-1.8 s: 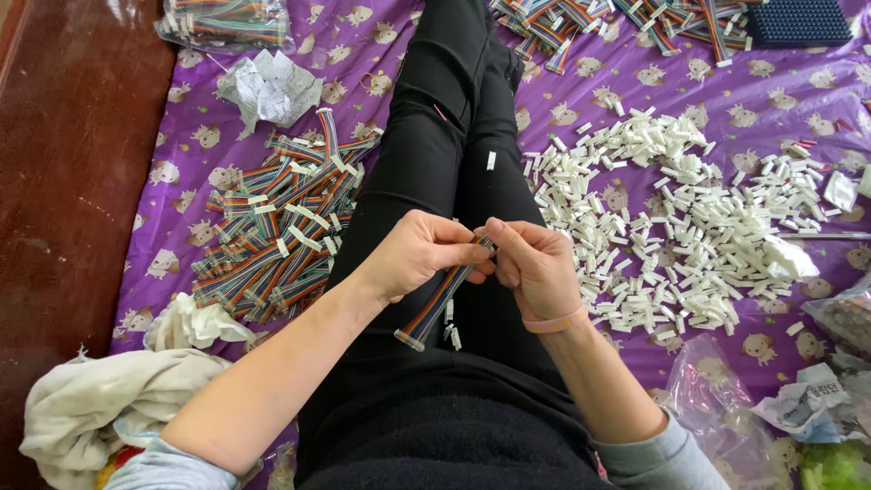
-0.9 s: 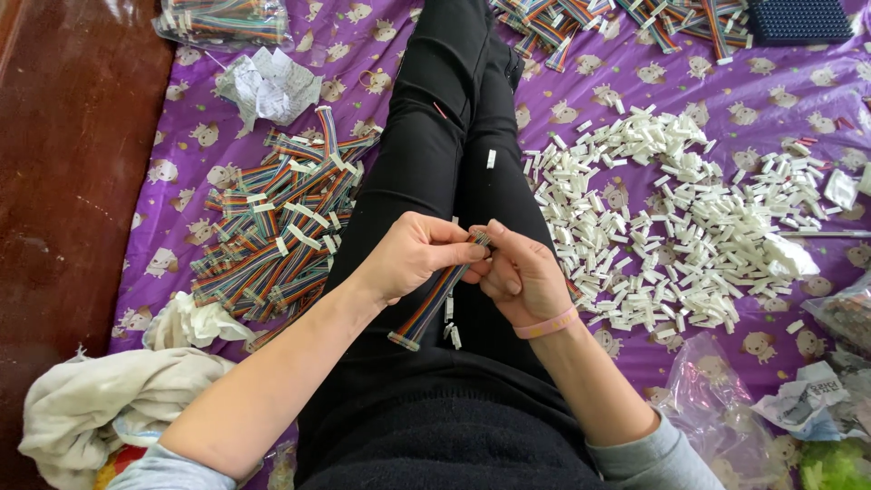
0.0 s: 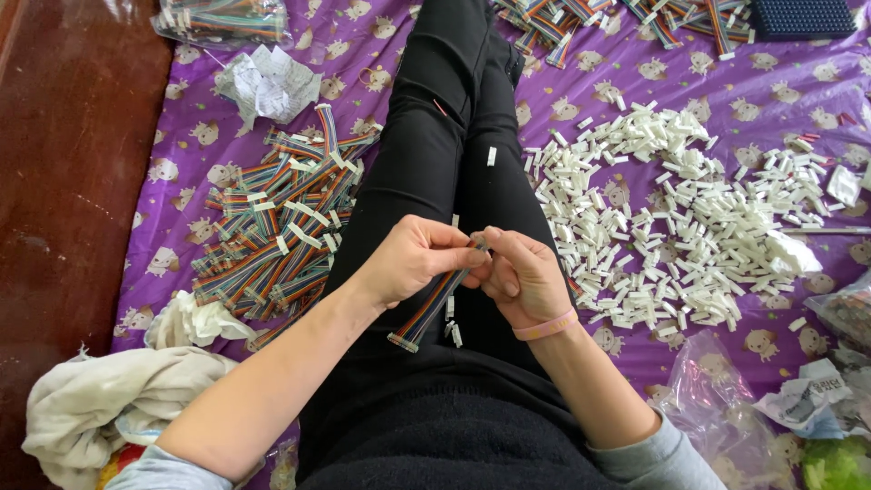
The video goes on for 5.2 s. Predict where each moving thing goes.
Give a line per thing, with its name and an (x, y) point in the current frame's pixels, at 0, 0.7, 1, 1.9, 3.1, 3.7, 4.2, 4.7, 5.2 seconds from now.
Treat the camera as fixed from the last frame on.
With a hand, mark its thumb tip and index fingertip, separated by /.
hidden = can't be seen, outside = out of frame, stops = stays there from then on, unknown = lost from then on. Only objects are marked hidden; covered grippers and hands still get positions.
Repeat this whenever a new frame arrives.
rainbow ribbon cable: (435, 297) (432, 298) (432, 291) (429, 289) (398, 295) stops
left hand: (485, 258)/(484, 256) (488, 257)/(486, 256) (485, 246)/(485, 247) (486, 244)/(487, 244) (466, 294)/(469, 290) stops
right hand: (488, 227)/(498, 264) (485, 224)/(469, 232) (499, 228)/(479, 237) (498, 238)/(474, 231) (487, 269)/(479, 261) (489, 276)/(478, 265) (487, 277)/(476, 265) (477, 277)/(474, 269) (470, 279)/(471, 271)

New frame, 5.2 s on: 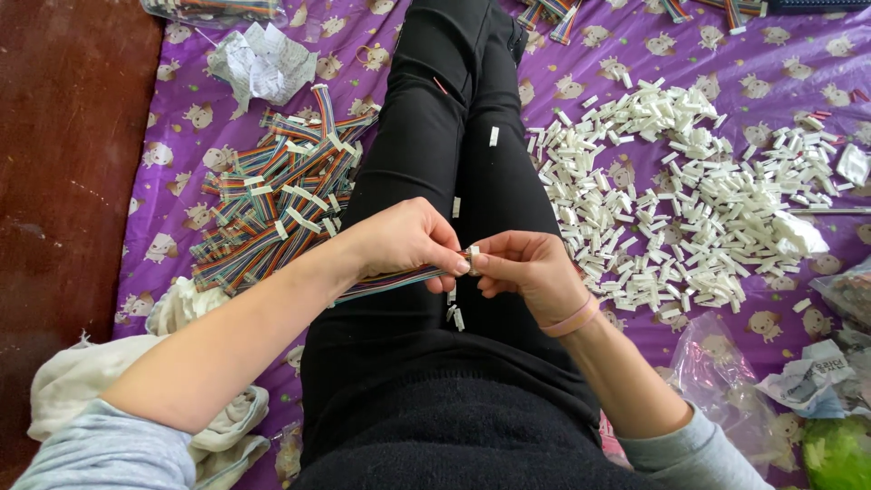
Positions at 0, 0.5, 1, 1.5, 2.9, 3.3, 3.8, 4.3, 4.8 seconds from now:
rainbow ribbon cable: (397, 279) (403, 276) (404, 280) (406, 273) (414, 254) stops
left hand: (464, 275)/(464, 274) (457, 269)/(460, 275) (458, 268)/(463, 278) (449, 251)/(450, 260) (462, 255)/(451, 268) (458, 249)/(454, 262) (464, 247)/(456, 261) (463, 246)/(449, 259) (458, 241)/(451, 253)
right hand: (472, 261)/(473, 254) (476, 261)/(475, 252) (473, 259)/(475, 251) (478, 256)/(476, 252) (479, 244)/(477, 239) (477, 244)/(476, 240) (479, 244)/(477, 241) (478, 238)/(478, 233) (476, 244)/(473, 240)

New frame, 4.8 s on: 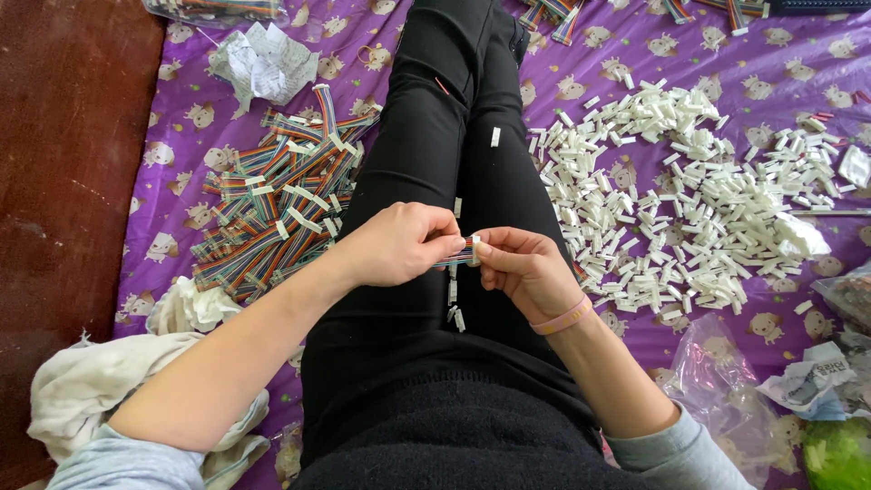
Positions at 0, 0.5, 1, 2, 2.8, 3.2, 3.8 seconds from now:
rainbow ribbon cable with a splayed wire: hidden hidden hidden (512, 232) (476, 245) stops
left hand: (459, 243)/(452, 254) (309, 200)/(308, 187) (484, 293)/(471, 211) (518, 224)/(525, 216) (474, 227)/(471, 215) (477, 230)/(474, 224) (478, 234)/(478, 232)
right hand: (477, 245)/(473, 241) (448, 311)/(454, 248) (604, 270)/(593, 239) (527, 283)/(519, 283) (618, 421)/(621, 425) (587, 451)/(607, 467) (803, 464)/outside

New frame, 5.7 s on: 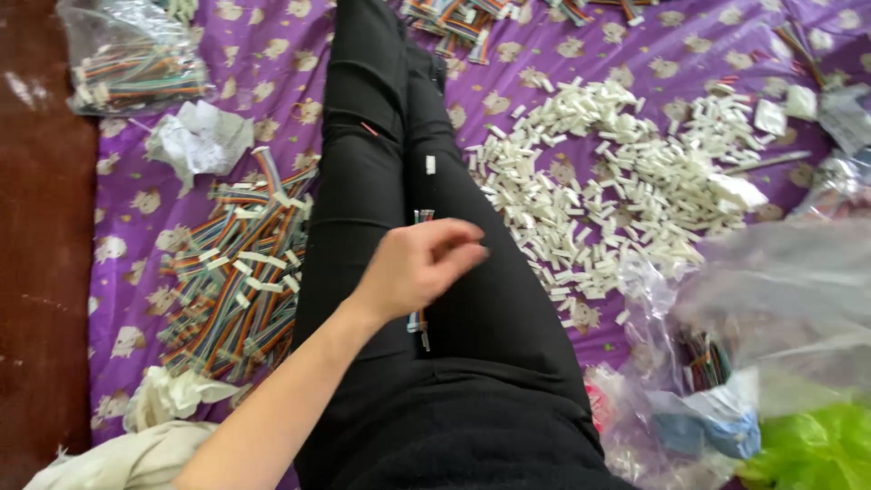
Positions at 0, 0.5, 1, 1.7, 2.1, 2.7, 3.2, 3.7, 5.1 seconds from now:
clear plastic bag: hidden (604, 299) (591, 245) (762, 473) (744, 430) stops
bundle of rainbow ribbon cables: (705, 365) (705, 365) (705, 365) (705, 365) (705, 365) (736, 293) (627, 217) (536, 213) (505, 234)
printed paper wrapper: (705, 419) (705, 419) (705, 419) (705, 419) (705, 419) (706, 350) (603, 277) (521, 276) (500, 319)
left hand: (485, 254)/(485, 235) (559, 281)/(556, 280) (555, 256)/(566, 246) (552, 313)/(562, 308) (500, 276)/(501, 274) (408, 271)/(414, 235) (441, 219)/(435, 193) (505, 274)/(499, 273) (470, 230)/(455, 191)

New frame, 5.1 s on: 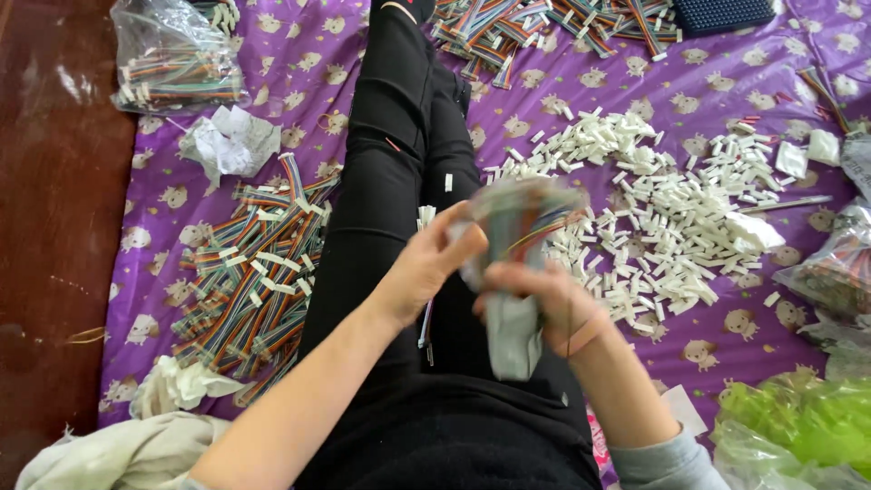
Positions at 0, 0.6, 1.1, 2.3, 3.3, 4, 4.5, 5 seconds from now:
bundle of rainbow ribbon cables: (520, 252) (427, 245) (391, 222) (447, 277) (432, 277) stops
printed paper wrapper: (513, 333) (479, 308) (457, 272) (745, 375) stops
pile of rainbow cables with white connectors: (252, 272) (252, 272) (252, 272) (252, 272) (252, 268) (216, 197) (229, 192) (229, 192)
crumpled white paper sheet: (229, 143) (229, 143) (229, 143) (229, 143) (229, 143) (226, 100) (238, 79) (238, 79)
left hand: (485, 246)/(472, 207) (434, 219)/(424, 195) (382, 193)/(373, 175) (402, 307)/(439, 289) (297, 357)/(298, 280) (280, 240)/(246, 192) (391, 250)/(378, 212) (407, 223)/(398, 191)
right hand: (482, 280)/(484, 265) (472, 332)/(468, 313) (479, 296)/(480, 316) (603, 270)/(618, 252) (415, 254)/(448, 239) (443, 259)/(453, 253) (548, 309)/(528, 279) (758, 219)/(772, 220)

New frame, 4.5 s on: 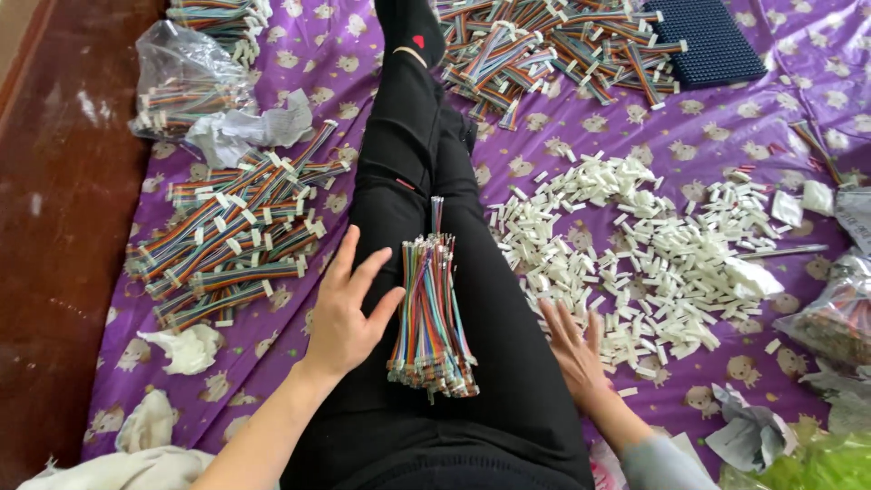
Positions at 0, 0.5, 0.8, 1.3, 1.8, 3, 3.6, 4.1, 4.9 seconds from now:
pile of white plastic connectors: (623, 261) (634, 248) (607, 253) (593, 258) (570, 261) (569, 265) (575, 281) (571, 283) (584, 282)
left hand: (397, 290)/(387, 252) (415, 263)/(408, 231) (435, 220)/(431, 190) (468, 194)/(469, 190) (467, 198)/(468, 198) (467, 213)/(465, 206) (476, 221)/(473, 214) (472, 219)/(472, 215) (449, 221)/(455, 217)
right hand: (550, 350)/(530, 319) (758, 270)/(771, 271) (666, 254)/(668, 247) (661, 210)/(659, 213) (572, 135)/(582, 133) (508, 250)/(498, 242) (568, 199)/(574, 196) (587, 274)/(590, 264) (554, 244)/(566, 242)

